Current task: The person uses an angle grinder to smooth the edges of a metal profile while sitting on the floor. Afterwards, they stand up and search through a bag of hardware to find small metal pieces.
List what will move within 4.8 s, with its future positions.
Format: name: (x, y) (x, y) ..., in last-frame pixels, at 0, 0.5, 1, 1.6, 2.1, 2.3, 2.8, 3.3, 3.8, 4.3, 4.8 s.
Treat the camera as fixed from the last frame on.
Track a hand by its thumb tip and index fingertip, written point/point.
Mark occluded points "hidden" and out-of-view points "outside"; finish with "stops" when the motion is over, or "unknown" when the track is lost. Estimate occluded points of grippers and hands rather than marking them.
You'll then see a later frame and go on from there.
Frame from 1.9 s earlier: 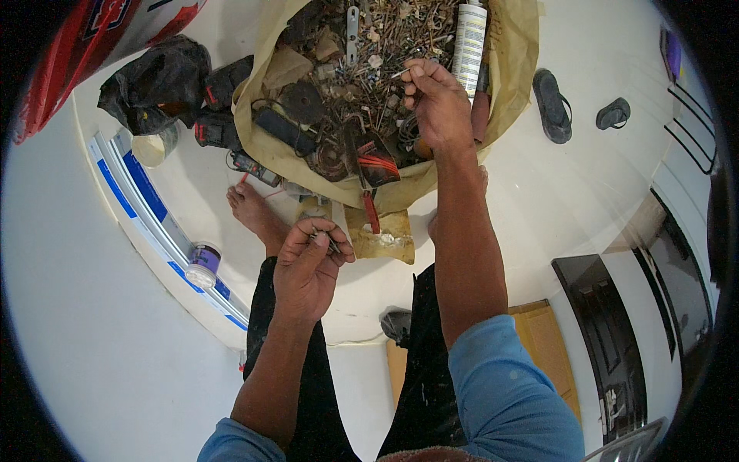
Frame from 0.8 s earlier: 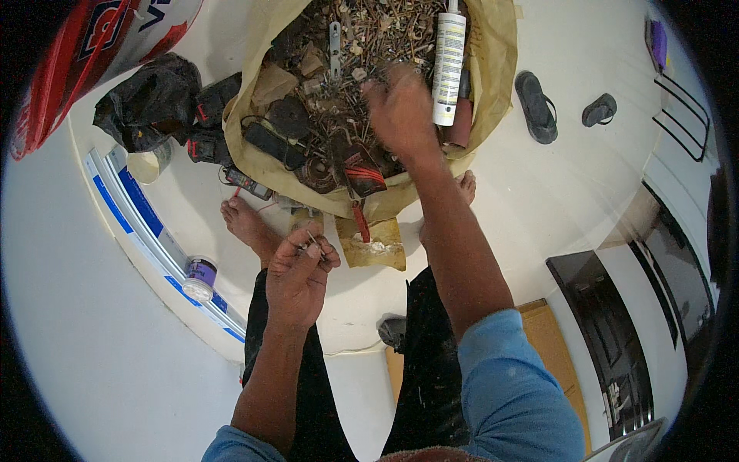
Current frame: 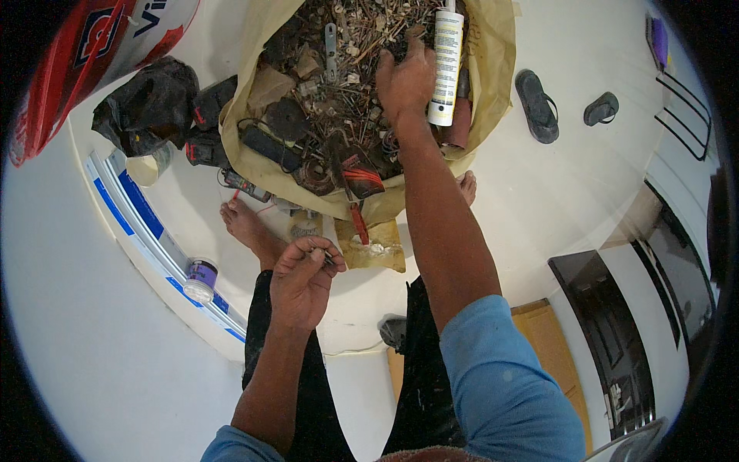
bunch of small screws: (324, 256) (332, 253) (329, 256) (322, 257) (324, 258) (323, 259) (309, 256) (299, 260) (306, 263) (305, 264) (315, 262)
flat metal strip with holes: (330, 53) (314, 61) (322, 76) stops
left hand: (315, 254)/(322, 245) (323, 253)/(331, 244) (322, 256)/(332, 242) (317, 256)/(325, 244) (318, 257)/(327, 246) (317, 257)/(324, 246) (297, 257)/(310, 242) (280, 235)/(302, 241) (288, 239)/(308, 257) (288, 239)/(308, 257) (299, 235)/(317, 254)
right hand: (377, 57)/(397, 42) (325, 83)/(322, 69) (390, 58)/(398, 51) (387, 46)/(386, 46) (353, 49)/(359, 53) (363, 54)/(356, 58) (346, 154)/(339, 146) (328, 210)/(326, 187) (364, 71)/(375, 77) (391, 48)/(401, 29) (382, 67)/(375, 43)

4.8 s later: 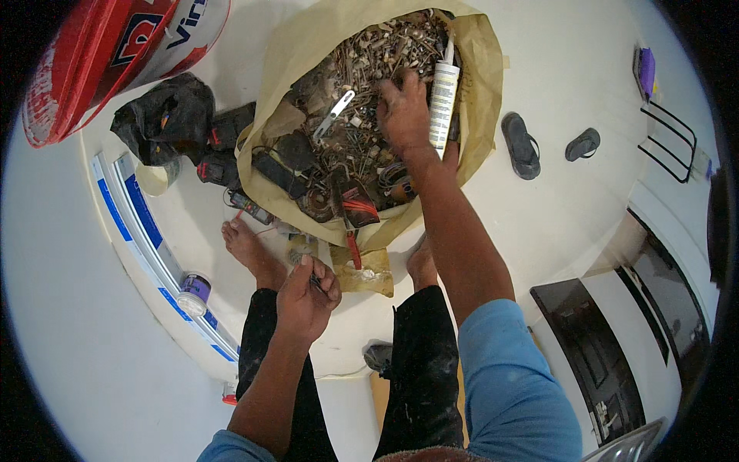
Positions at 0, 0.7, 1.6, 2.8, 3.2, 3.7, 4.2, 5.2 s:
white and yellow sealant tube: (442, 107) (420, 138) (403, 119) (323, 150) stops
bunch of small screws: (315, 282) (316, 283) (315, 286) (332, 285) stops
left hand: (302, 256)/(317, 274) (300, 259)/(317, 276) (301, 261)/(317, 279) (322, 260)/(335, 279) (315, 262)/(328, 281) (313, 261)/(327, 279) (315, 261)/(329, 281) (320, 261)/(332, 281)
right hand: (383, 106)/(379, 84) (412, 143)/(431, 130) (384, 113)/(410, 97) (307, 163)/(310, 138) (361, 132)/(357, 107) (418, 140)/(419, 127) (414, 125)/(418, 111) (426, 110)/(435, 97)

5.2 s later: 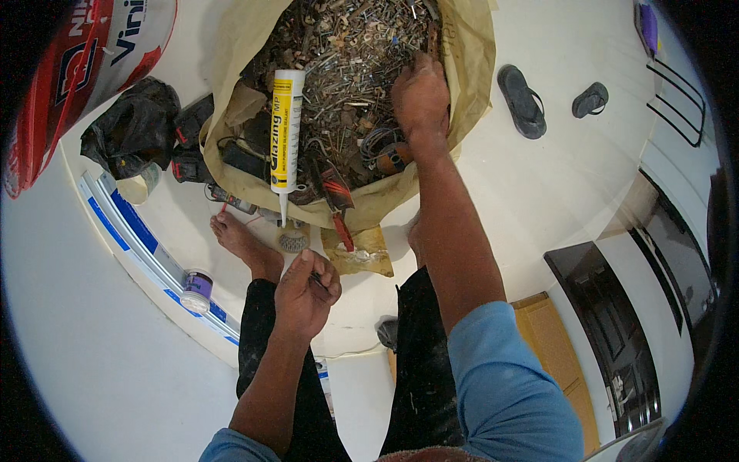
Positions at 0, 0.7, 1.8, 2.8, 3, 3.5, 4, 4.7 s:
right hand: (404, 70)/(414, 55) (399, 68)/(407, 57) (325, 73)/(331, 45) (409, 54)/(422, 47) (406, 56)/(415, 50) (396, 72)/(402, 63) (405, 51)/(414, 55) (401, 45)/(408, 52)

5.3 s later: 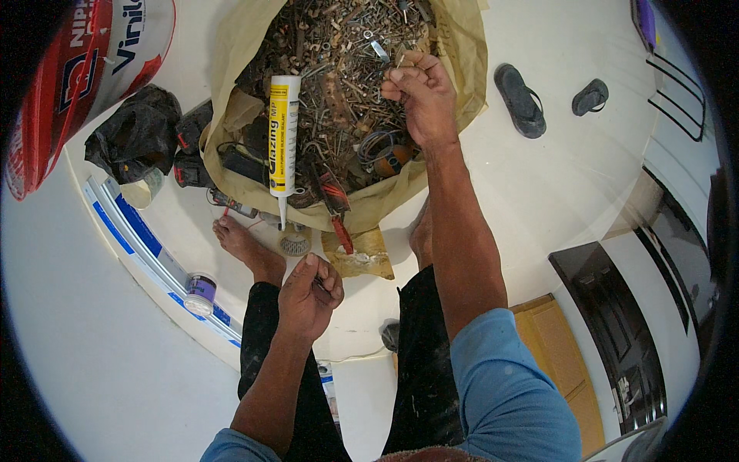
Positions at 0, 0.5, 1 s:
right hand: (397, 73)/(402, 62) (401, 84)/(396, 71) (375, 103)/(374, 96)

